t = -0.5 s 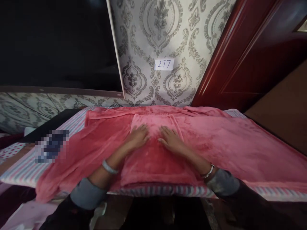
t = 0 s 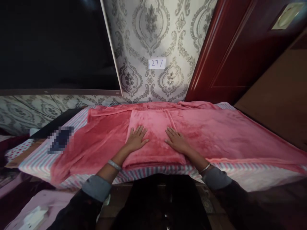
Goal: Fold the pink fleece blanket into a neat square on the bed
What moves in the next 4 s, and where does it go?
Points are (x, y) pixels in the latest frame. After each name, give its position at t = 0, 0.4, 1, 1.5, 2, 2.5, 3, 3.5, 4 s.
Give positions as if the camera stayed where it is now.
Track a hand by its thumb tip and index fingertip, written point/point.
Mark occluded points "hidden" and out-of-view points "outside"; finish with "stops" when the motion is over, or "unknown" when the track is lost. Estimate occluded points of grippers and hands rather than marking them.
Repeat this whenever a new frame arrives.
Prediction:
left hand: (147, 139)/(146, 129) (149, 145)/(148, 135) (150, 154)/(149, 141) (152, 157)/(148, 140) (150, 154)/(147, 140) (148, 157)/(147, 146) (159, 170)/(160, 156) (159, 164)/(159, 157) (146, 142)/(151, 135)
right hand: (165, 140)/(165, 130) (175, 140)/(175, 128) (177, 146)/(177, 134) (159, 149)/(157, 138) (159, 151)/(159, 141) (160, 150)/(154, 139) (150, 135)/(145, 127) (148, 120)/(145, 116) (149, 161)/(140, 148)

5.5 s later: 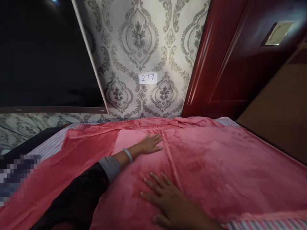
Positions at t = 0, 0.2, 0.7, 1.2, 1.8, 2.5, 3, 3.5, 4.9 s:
left hand: (163, 149)/(164, 138) (163, 141)/(163, 133) (165, 134)/(164, 126) (145, 161)/(147, 147) (137, 201)/(135, 175) (131, 199)/(128, 176) (127, 199)/(125, 178) (166, 199)/(164, 176) (166, 177)/(165, 160)
right hand: (153, 228)/(140, 194) (153, 222)/(141, 195) (153, 222)/(141, 192) (136, 229)/(129, 195) (144, 207)/(143, 182) (161, 195)/(163, 175) (162, 195)/(162, 175) (171, 172)/(171, 155) unknown

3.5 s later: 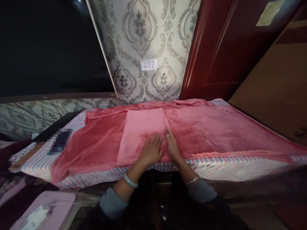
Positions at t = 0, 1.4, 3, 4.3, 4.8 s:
left hand: (163, 149)/(162, 138) (164, 138)/(163, 129) (125, 140)/(124, 139) (129, 129)/(127, 130) (129, 126)/(128, 129)

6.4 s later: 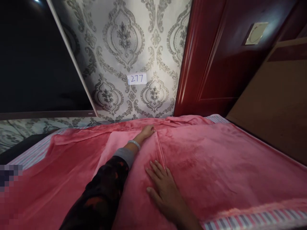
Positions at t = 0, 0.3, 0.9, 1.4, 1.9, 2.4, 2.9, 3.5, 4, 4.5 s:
left hand: (154, 131)/(155, 131) (155, 131)/(156, 132) (133, 135)/(133, 130) (129, 142)/(125, 136) (126, 144)/(126, 138) (134, 177)/(137, 160) (133, 175)/(136, 159) (165, 221)/(173, 204) (170, 226)/(174, 202) (122, 202)/(121, 179)
right hand: (147, 189)/(145, 169) (149, 188)/(146, 169) (147, 153)/(146, 142) (145, 142)/(150, 135) (148, 142)/(150, 137) (149, 166)/(148, 153) (169, 183)/(168, 166) (173, 195)/(169, 175) (177, 192)/(171, 175) (150, 194)/(154, 169)

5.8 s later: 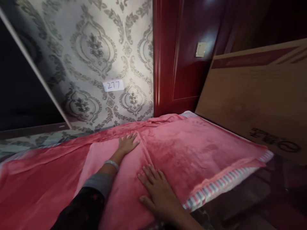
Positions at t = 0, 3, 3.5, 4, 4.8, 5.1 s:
pink fleece blanket: (163, 160) (141, 170) (137, 169) (145, 166) stops
right hand: (141, 200)/(137, 175) (117, 172)/(116, 159) (118, 172)/(117, 158) (115, 175)/(113, 165) (193, 145)/(188, 138) (224, 146)/(224, 141)

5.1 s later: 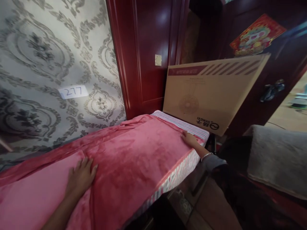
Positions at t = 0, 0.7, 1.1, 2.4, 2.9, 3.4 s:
left hand: (93, 167)/(92, 161) (95, 165)/(93, 160) (94, 166)/(92, 160) (115, 140)/(107, 132) (107, 152)/(102, 144) unknown
right hand: (182, 135)/(182, 132) (182, 136)/(184, 135) (176, 132)/(176, 133) (152, 199)/(141, 189) (140, 218)/(121, 209) (139, 220)/(116, 215)

